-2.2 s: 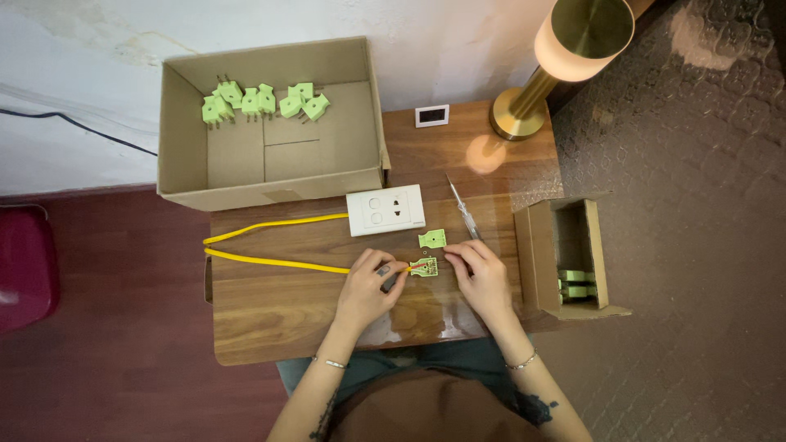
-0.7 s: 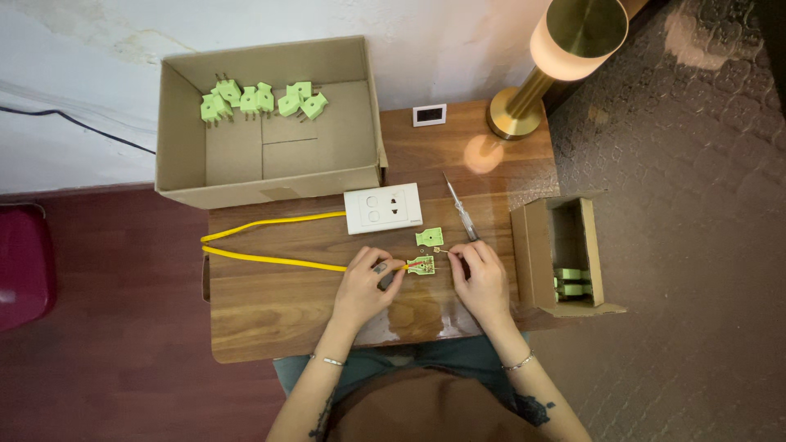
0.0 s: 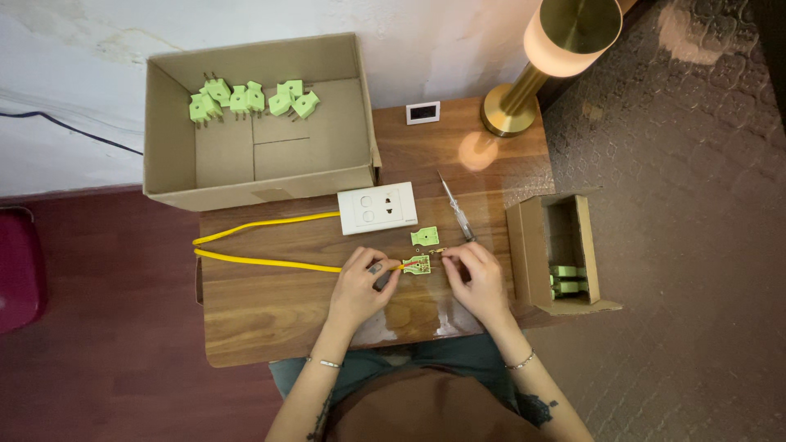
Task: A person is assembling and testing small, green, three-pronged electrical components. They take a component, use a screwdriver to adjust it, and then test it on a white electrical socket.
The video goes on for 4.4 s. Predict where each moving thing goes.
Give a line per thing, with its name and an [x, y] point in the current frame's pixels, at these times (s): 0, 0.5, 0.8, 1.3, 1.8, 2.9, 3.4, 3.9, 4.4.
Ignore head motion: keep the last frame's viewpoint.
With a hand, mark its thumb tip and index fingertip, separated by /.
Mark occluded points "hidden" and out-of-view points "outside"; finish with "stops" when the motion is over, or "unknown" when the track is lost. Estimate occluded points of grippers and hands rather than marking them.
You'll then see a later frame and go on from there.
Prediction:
left hand: [397, 270]/[398, 267] [397, 270]/[398, 267] [397, 270]/[398, 267] [397, 270]/[399, 267] [397, 270]/[399, 268] [392, 278]/[399, 272] [373, 258]/[376, 256] [378, 240]/[373, 253] [372, 243]/[369, 255]
right hand: [445, 260]/[442, 256] [438, 275]/[436, 268] [437, 273]/[437, 270] [445, 264]/[446, 263] [438, 266]/[433, 256] [426, 274]/[429, 258] stops

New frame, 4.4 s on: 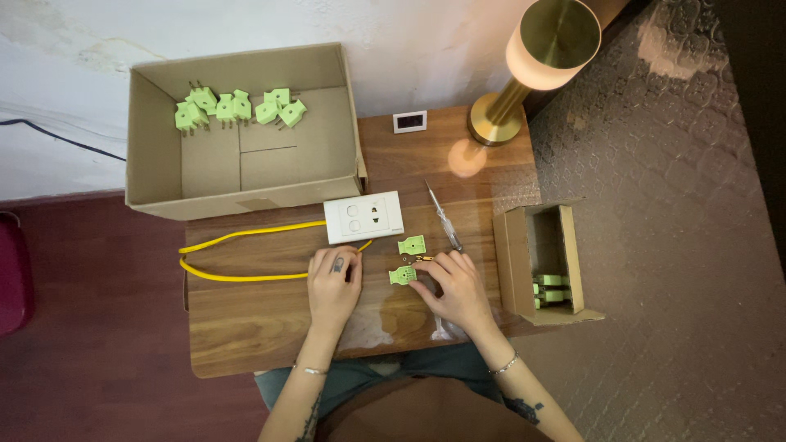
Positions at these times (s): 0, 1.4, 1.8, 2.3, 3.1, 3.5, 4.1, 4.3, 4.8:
brass plug prong: [425, 257] [425, 257] [425, 257] [425, 257] [423, 257] [421, 258] [416, 269] stops
brass plug prong: hidden [421, 262] [422, 263] [415, 278] stops
right hand: [413, 282]/[414, 268] [427, 268]/[426, 264] [430, 268]/[428, 266] [420, 280]/[419, 278] [431, 264]/[429, 259] [429, 265]/[428, 262] [424, 270]/[423, 269] [422, 271]/[421, 270] [416, 277]/[416, 272]

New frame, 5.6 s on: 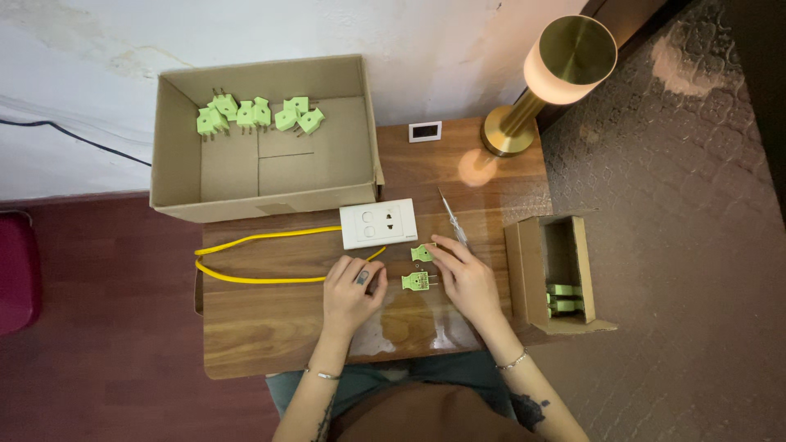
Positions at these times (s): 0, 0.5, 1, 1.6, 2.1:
green plug cover: [422, 253] [430, 250] [432, 249] [434, 255] [416, 282]
right hand: [436, 262]/[427, 251] [440, 261]/[432, 249] [442, 258]/[441, 242] [436, 266]/[440, 245] [422, 292]/[418, 271]

